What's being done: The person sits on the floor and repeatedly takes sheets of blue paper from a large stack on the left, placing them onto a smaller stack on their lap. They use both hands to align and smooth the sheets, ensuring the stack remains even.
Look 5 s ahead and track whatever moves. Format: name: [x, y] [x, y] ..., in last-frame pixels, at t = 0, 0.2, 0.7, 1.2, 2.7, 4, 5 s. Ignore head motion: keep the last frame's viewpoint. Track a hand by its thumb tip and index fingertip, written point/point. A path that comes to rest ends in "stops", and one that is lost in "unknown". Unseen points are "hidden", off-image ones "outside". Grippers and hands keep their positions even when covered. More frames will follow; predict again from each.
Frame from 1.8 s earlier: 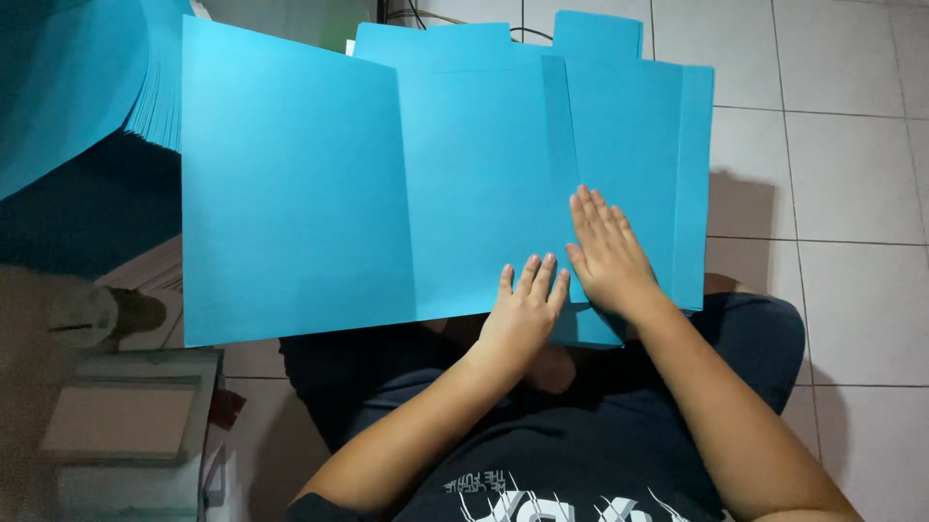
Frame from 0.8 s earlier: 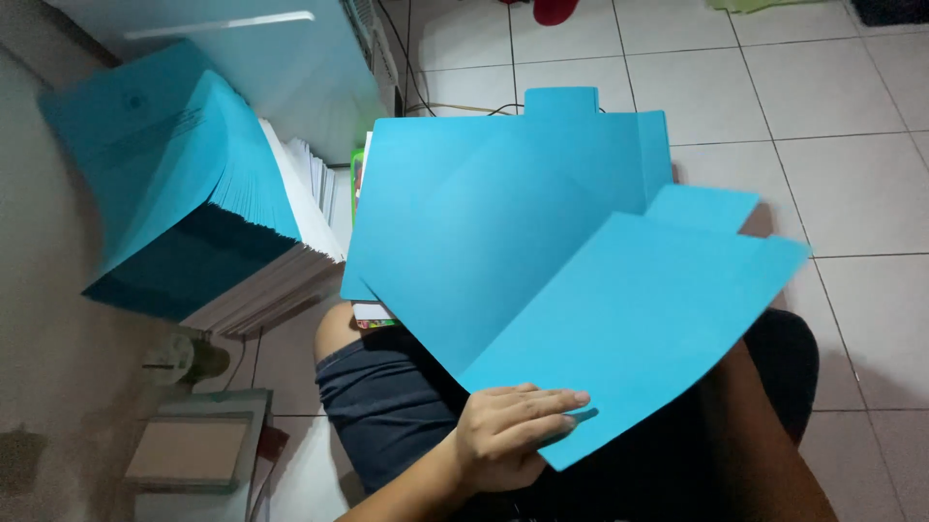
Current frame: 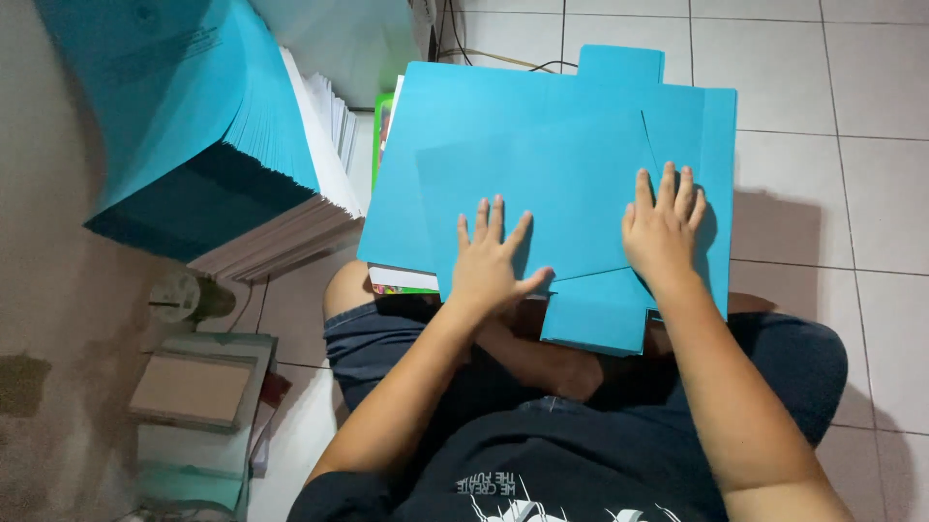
blue paper folder: [537, 210] [547, 200] [560, 204] [561, 199] [545, 246] [157, 113] [168, 118]
left hand: [549, 273]/[530, 215] [543, 258]/[547, 215] [518, 190]/[509, 148] [485, 194]/[457, 161] [527, 386]/[522, 293] [107, 203]/[100, 185] [111, 197]/[106, 194]
right hand: [631, 209]/[644, 177] [547, 244]/[549, 202] [530, 178]/[547, 135] [624, 194]/[645, 154] [636, 254]/[679, 221] [185, 140]/[203, 130] [222, 121]/[223, 96]

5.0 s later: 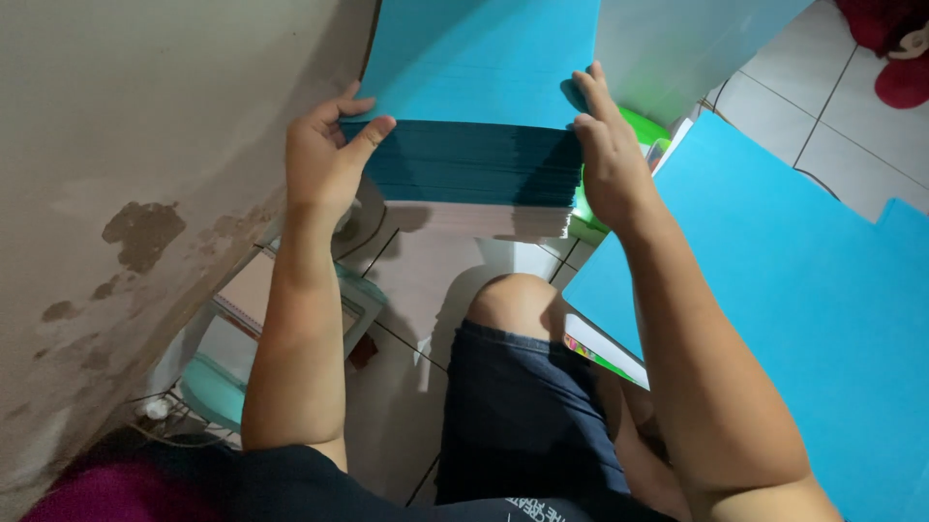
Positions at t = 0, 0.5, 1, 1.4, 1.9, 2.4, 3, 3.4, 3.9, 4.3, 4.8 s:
blue paper folder: [482, 55] [506, 80] stops
blue paper folder: [827, 312] [827, 312] [827, 312] [827, 312] [827, 312] [827, 312] [827, 312] [797, 359] [791, 348] [781, 340] [818, 341]
left hand: [389, 119]/[375, 108] [587, 342]/[574, 298] [725, 492]/[804, 441] [709, 469]/[796, 433] [710, 485]/[793, 432] [725, 503]/[807, 441] [712, 487]/[814, 446] [707, 473]/[807, 440] outside/[819, 433] [764, 473]/[789, 435] [770, 452]/[860, 454]
right hand: [583, 113]/[575, 74] [734, 377]/[746, 323] outside/[820, 472] outside/[812, 468] [758, 519]/[808, 464] outside/[817, 472] outside/[833, 484] outside/[813, 484] [792, 452]/[840, 422] [797, 440]/[863, 423] outside

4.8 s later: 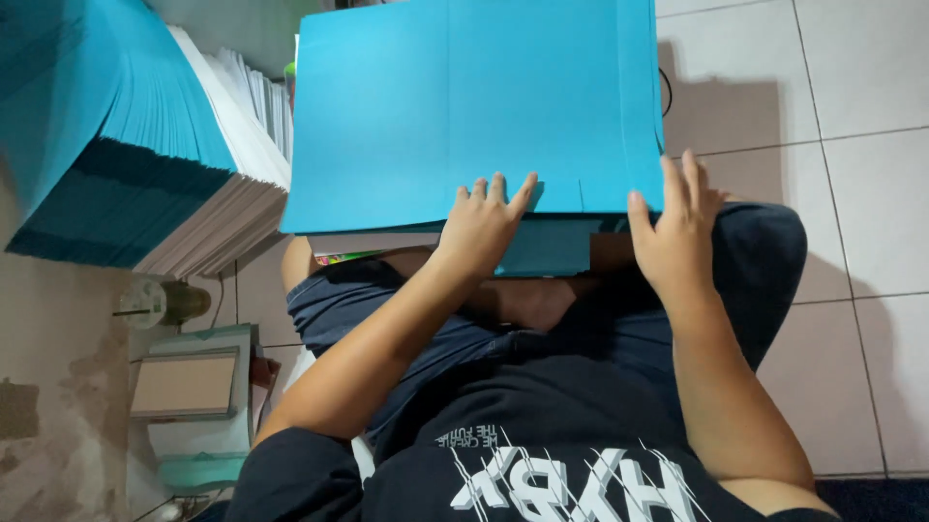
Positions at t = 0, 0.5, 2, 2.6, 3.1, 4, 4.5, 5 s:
blue paper folder: [472, 116] [410, 111] [409, 118] [524, 185] [466, 138] [483, 139] stops
left hand: [498, 223]/[533, 175] [513, 217]/[524, 186] [537, 215]/[551, 190] [401, 286]/[409, 274] [376, 159]/[324, 123] [411, 127]/[388, 91] [395, 120]/[364, 94] [393, 120]/[368, 91]
right hand: [631, 195]/[662, 157] [546, 220]/[542, 194] [551, 68]/[558, 42] [657, 159]/[663, 144] [574, 111]/[582, 69] [423, 125]/[416, 80] [558, 107]/[570, 61] [416, 113]/[405, 75]

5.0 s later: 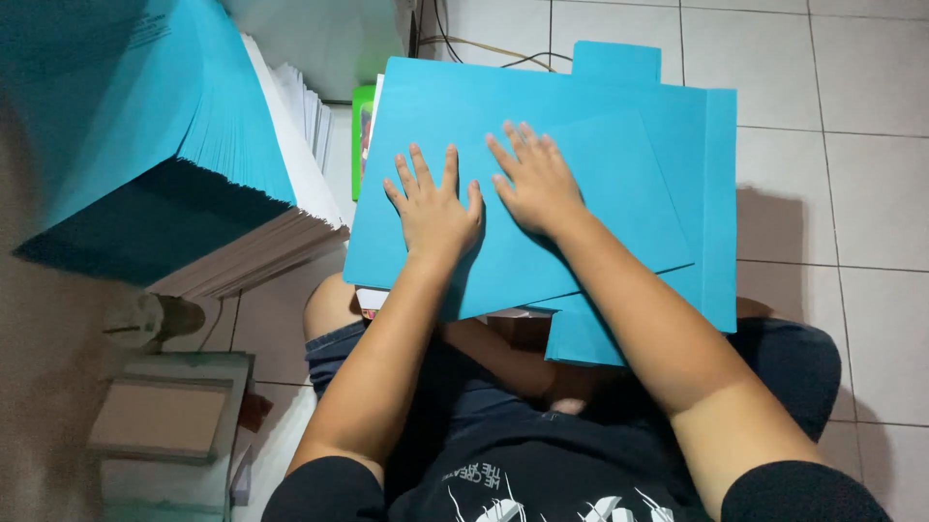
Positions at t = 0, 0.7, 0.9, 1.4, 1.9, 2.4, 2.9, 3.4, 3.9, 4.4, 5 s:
blue paper folder: [552, 213] [554, 209] [551, 207] [595, 217] [309, 149] [153, 128] [152, 131] [120, 94] stops
blue paper folder: [544, 99] [544, 99] [544, 99] [544, 99] [544, 99] [544, 99] [544, 99] [544, 99] [544, 99] [544, 99] [556, 193]
left hand: [475, 186]/[451, 151] [520, 321]/[527, 264] [486, 322]/[498, 278] [442, 318]/[473, 297] [107, 311]/[56, 270] [15, 218]/[14, 194] [24, 224]/[6, 201] [193, 279]/[163, 249] [562, 365]/[582, 316] [564, 376]/[577, 329] [568, 320]/[573, 311]
right hand: [493, 180]/[488, 140] [550, 276]/[570, 230] [579, 257]/[597, 212] [709, 283]/[752, 247] [377, 240]/[363, 164] [125, 115]/[146, 69] [151, 157]/[172, 108] [307, 235]/[295, 153] [602, 372]/[598, 319] [598, 379]/[597, 314] [642, 316]/[623, 308]

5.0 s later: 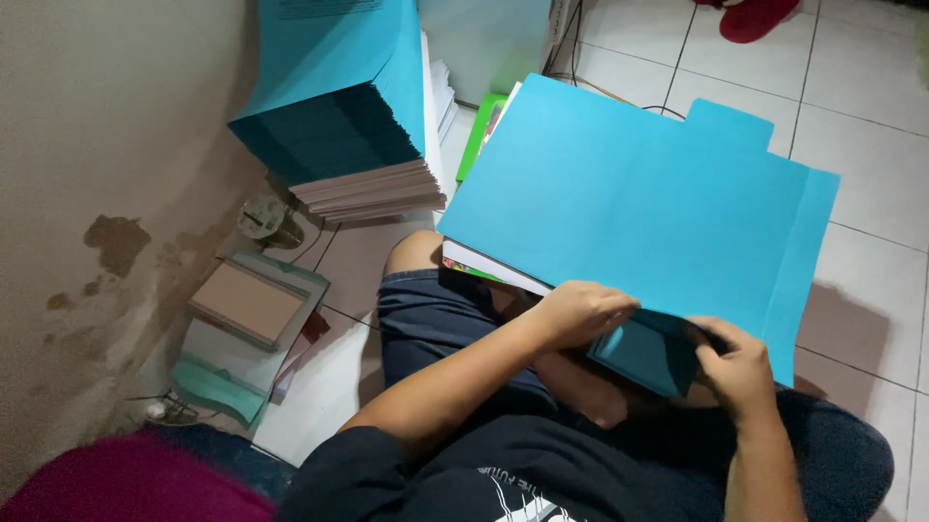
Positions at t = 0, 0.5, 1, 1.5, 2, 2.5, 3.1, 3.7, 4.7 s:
blue paper folder: [642, 220] [644, 207] [634, 202] [632, 196] [631, 187] [604, 193] [604, 193] [598, 204] [686, 282]
left hand: [629, 315]/[636, 308] [632, 284]/[637, 284] [630, 280]/[640, 277] [634, 305]/[640, 272] [612, 282]/[627, 275] [638, 337]/[677, 317] [653, 329]/[685, 315] [659, 335]/[690, 317] [599, 289]/[619, 278]
right hand: [698, 338]/[681, 327] [647, 298]/[677, 269] [633, 287]/[664, 254] [653, 294]/[686, 262] [831, 338]/[811, 323] [679, 327]/[692, 300] [690, 296]/[721, 268] [750, 176]/[778, 154] [824, 319]/[828, 301]

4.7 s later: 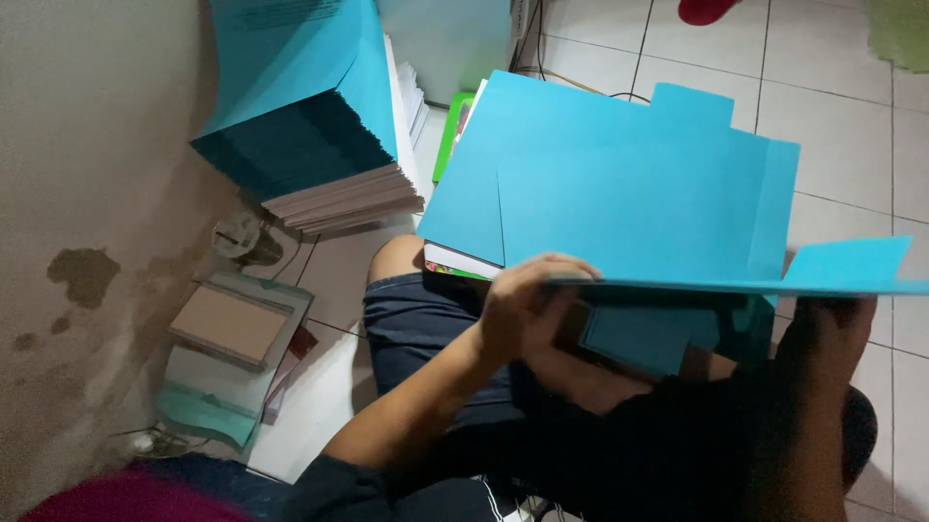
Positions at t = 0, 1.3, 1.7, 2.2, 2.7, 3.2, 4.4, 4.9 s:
blue paper folder: [668, 261] [614, 208] [614, 209] [617, 210] [612, 205] [610, 204] [310, 36] [269, 73]
left hand: [582, 276]/[600, 263] [587, 193]/[580, 153] [573, 181]/[553, 140] [602, 208]/[596, 156] [534, 204]/[518, 169] [540, 283]/[555, 246] [173, 59]/[134, 33] [186, 106]/[202, 103]
right hand: [803, 285]/[806, 267] [587, 180]/[611, 148] [680, 192]/[705, 159] [653, 174]/[683, 142] [670, 197]/[701, 169] [662, 254]/[692, 221] [412, 53]/[349, 13] [322, 97]/[328, 60]

